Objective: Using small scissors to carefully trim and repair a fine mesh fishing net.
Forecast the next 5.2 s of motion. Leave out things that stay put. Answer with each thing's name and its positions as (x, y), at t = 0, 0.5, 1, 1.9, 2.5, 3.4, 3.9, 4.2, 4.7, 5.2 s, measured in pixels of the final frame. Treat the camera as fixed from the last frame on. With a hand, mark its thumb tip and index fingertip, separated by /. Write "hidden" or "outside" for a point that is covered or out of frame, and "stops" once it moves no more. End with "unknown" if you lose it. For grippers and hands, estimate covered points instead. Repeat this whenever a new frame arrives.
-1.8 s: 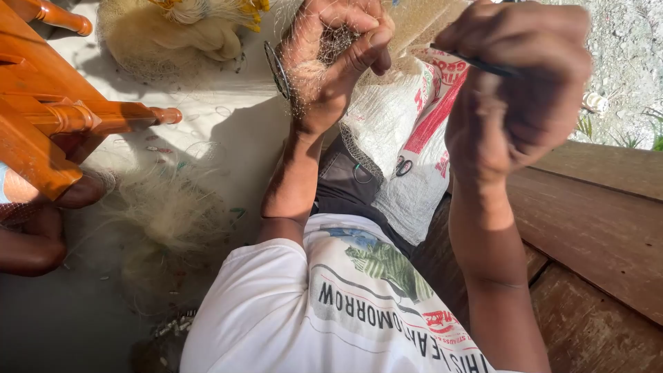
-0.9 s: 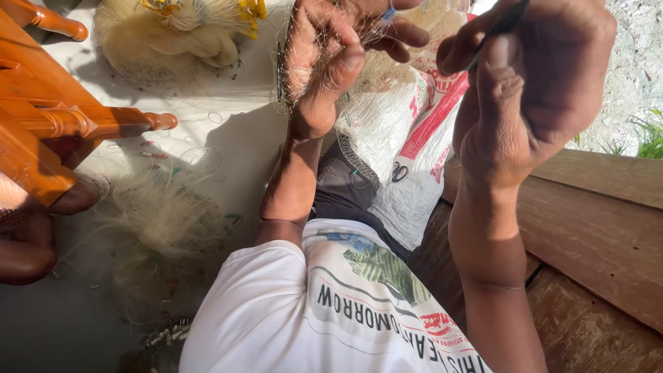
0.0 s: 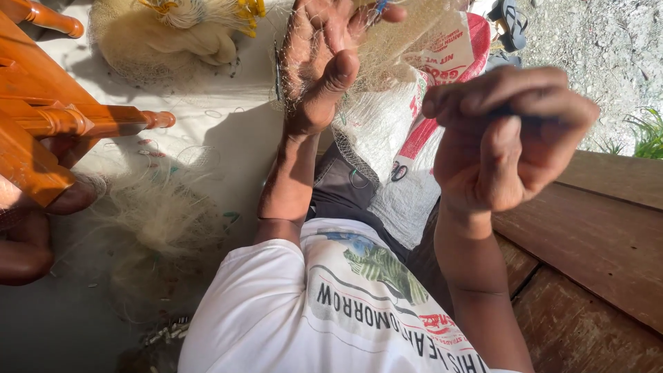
slim black pointed netting tool: (508, 112) (445, 28) (494, 26) (499, 43) (500, 212) (517, 123) (483, 94) (466, 100) (484, 80) (489, 81)
fine mesh fishing net with black ring: (329, 54) (325, 50) (348, 54) (360, 44) (354, 42) (358, 54) (361, 49) (364, 50) (365, 51) (373, 60)
left hand: (358, 66)/(340, 43) (356, 60)/(339, 40) (348, 28)/(336, 26) (352, 17)/(364, 8) (367, 20)/(387, 12) (393, 44)/(391, 6) (394, 48)/(397, 24) (394, 54)/(358, 44) (397, 63)/(360, 47) (390, 23)/(395, 12)
right hand: (511, 118)/(525, 112) (391, 26)/(406, 2) (443, 21)/(454, 9) (448, 38)/(458, 33) (515, 227)/(505, 190) (523, 130)/(505, 101) (434, 67)/(453, 43) (418, 72)/(427, 61) (452, 50)/(432, 34) (454, 48)/(447, 52)

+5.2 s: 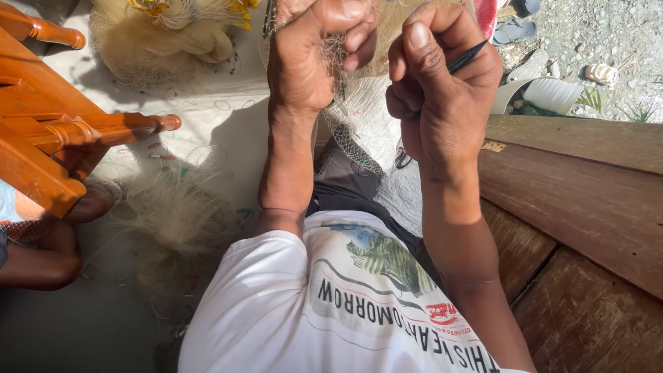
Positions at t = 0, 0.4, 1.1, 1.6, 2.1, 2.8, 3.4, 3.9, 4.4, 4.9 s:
slim black pointed netting tool: (460, 62) (478, 62) (464, 66) (460, 70) (455, 74) (469, 91) (441, 69) (407, 46) (403, 40) (413, 46)
fine mesh fishing net with black ring: (337, 52) (354, 58) (347, 48) (330, 42) (326, 47) (317, 52) (320, 54) (316, 57) stops
left hand: (352, 10)/outside (381, 12)/(393, 6) (375, 30)/(373, 2) (372, 23)/outside (384, 34)/(366, 18) (387, 43)/(365, 47) (392, 35)/(367, 44) (389, 40)/(364, 42) (383, 48)/(357, 44) (378, 45)/(352, 49)
right hand: (419, 31)/(413, 36) (440, 27)/(435, 35) (422, 32)/(425, 34) (415, 32)/(421, 34) (409, 31)/(416, 36) (429, 46)/(442, 26) (440, 71)/(430, 30) (410, 54)/(400, 27) (403, 46)/(396, 33) (408, 46)/(404, 39)

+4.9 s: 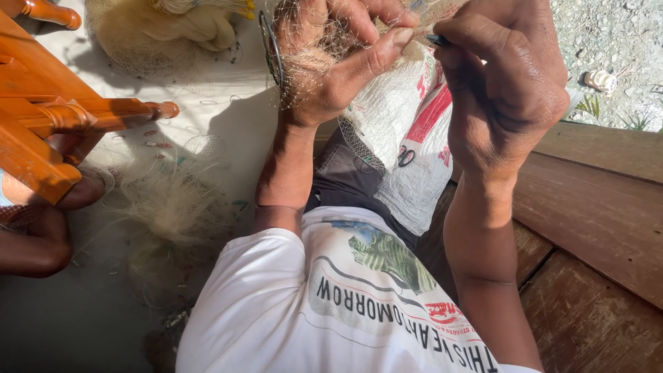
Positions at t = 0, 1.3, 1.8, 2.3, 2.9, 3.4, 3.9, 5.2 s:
slim black pointed netting tool: (439, 40) (426, 29) (419, 29) (418, 35) (412, 36) (415, 29) (412, 31) (426, 11)
fine mesh fishing net with black ring: (331, 47) (324, 33) (319, 36) (315, 38) (312, 38) (318, 35) (316, 35) (324, 31)
left hand: (400, 38)/(374, 41) (389, 38)/(361, 43) (385, 42)/(356, 48) (384, 47)/(353, 47) (381, 46)/(353, 43) (385, 41)/(377, 43) (384, 44)/(362, 47) (373, 33)/(397, 3)
right hand: (433, 41)/(431, 33) (448, 39)/(435, 20) (439, 37)/(429, 21) (430, 41)/(424, 25) (415, 35)/(419, 27) (419, 30)/(432, 13) (421, 29)/(431, 16) (436, 0)/outside

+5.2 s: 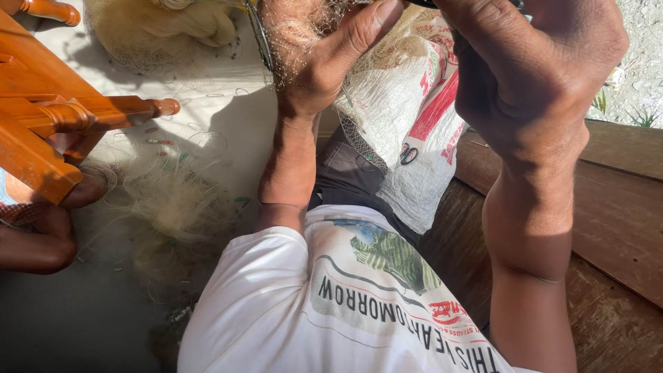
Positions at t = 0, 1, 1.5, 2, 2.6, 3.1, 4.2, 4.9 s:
slim black pointed netting tool: (427, 3) (425, 7) (427, 9) hidden hidden hidden (430, 12) (409, 9)
fine mesh fishing net with black ring: (323, 25) (318, 28) (321, 28) (355, 57) (353, 58) (349, 60) (342, 53) (317, 6)
left hand: (374, 27)/outside (384, 18)/(393, 1) (389, 21)/(388, 0) (379, 3)/(385, 10) (385, 6)/outside (384, 9)/(388, 2) (379, 23)/(393, 9) (379, 21)/(387, 9)
right hand: outside (433, 12)/outside (446, 3)/outside outside/(459, 1) outside/(455, 4) outside/(448, 3) (442, 8)/(454, 3) (357, 42)/(351, 35)

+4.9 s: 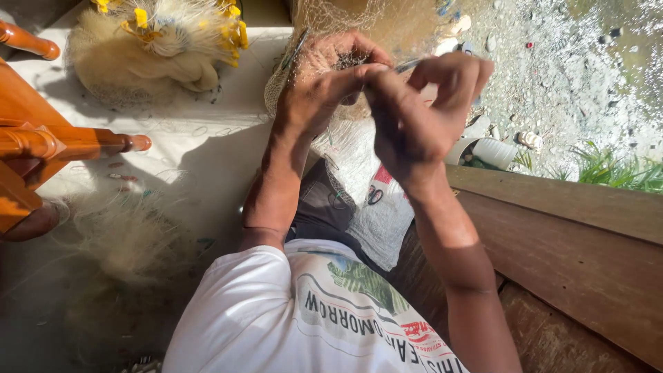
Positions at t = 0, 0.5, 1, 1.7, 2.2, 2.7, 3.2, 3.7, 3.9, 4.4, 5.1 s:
slim black pointed netting tool: (408, 66) (445, 119) (454, 75) (450, 116) (436, 138) (450, 123) (445, 90) (444, 93) (451, 95) (450, 92) (465, 96)
fine mesh fishing net with black ring: (331, 57) (332, 61) (335, 67) (348, 58) (348, 58) (348, 55) (344, 57) (347, 60) (350, 60) (345, 59) (355, 60)
left hand: (378, 73)/(384, 66) (369, 79)/(373, 73) (373, 90)/(372, 82) (353, 59)/(358, 61) (360, 71)/(361, 67) (359, 62)/(358, 61) (377, 75)/(391, 19) (390, 68)/(397, 65) (387, 73)/(401, 55) (395, 44)/(401, 38) (387, 44)/(392, 29)
right hand: (367, 86)/(364, 79) (428, 119)/(424, 101) (407, 64)/(429, 25) (421, 90)/(426, 73) (398, 107)/(405, 90) (400, 91)/(431, 53) (400, 63)/(403, 53) (402, 65)/(408, 61) (412, 65)/(409, 65) (410, 70)/(413, 69) (421, 69)/(428, 55)

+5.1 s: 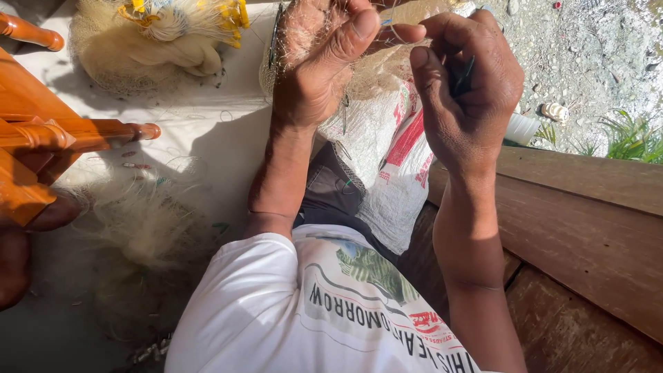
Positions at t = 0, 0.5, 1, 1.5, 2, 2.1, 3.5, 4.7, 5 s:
slim black pointed netting tool: (463, 78) (450, 111) (459, 106) (456, 77) (457, 77) (454, 78) (423, 141) (431, 102) (434, 107)
fine mesh fishing net with black ring: (334, 44) (349, 42) (346, 47) (341, 50) (341, 49) (342, 48) (340, 63) (338, 51) (340, 52)
left hand: (368, 23)/(372, 5) (380, 13)/(395, 14) (381, 22)/(403, 23) (392, 41)/(389, 38) (383, 32)/(383, 6) (376, 27)/outside (363, 53)/(359, 50) (376, 23)/(390, 21) (384, 57)/(394, 38)
right hand: (412, 48)/(420, 32) (404, 79)/(416, 58) (418, 77)/(422, 68) (423, 55)/(412, 56) (420, 57)/(420, 54) (416, 56)/(418, 57) (386, 126)/(384, 125) (398, 89)/(394, 91) (400, 95)/(395, 97)

